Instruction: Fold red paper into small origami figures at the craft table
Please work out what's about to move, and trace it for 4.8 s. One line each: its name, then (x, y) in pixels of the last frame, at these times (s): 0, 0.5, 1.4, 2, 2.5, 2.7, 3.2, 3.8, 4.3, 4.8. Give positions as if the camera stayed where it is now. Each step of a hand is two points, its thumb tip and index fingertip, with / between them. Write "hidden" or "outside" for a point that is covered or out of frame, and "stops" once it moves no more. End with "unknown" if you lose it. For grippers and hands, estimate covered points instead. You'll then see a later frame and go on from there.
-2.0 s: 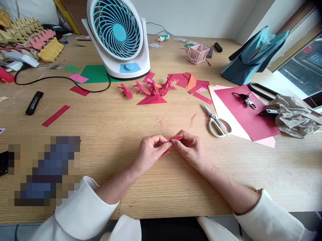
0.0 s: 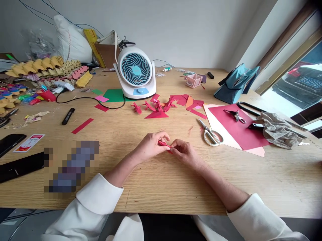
small folded red paper: (165, 145) (171, 142) (172, 150) (172, 152) (168, 143) (168, 142) (169, 144) (170, 153) (171, 145) (170, 145)
left hand: (169, 148)/(169, 142) (175, 141)/(171, 144) (176, 147)/(170, 151) (176, 150)/(169, 154) (171, 140)/(167, 143) (172, 141)/(168, 144) (174, 146)/(170, 147) (174, 152)/(169, 155) (171, 147)/(167, 147) (171, 147)/(167, 147)
right hand: (169, 149)/(172, 152) (172, 144)/(175, 149) (174, 143)/(176, 145) (176, 140)/(177, 147) (172, 142)/(172, 148) (168, 147)/(170, 151) (168, 149)/(172, 155) (172, 145)/(174, 146) (176, 140)/(179, 145) (176, 140)/(180, 146)

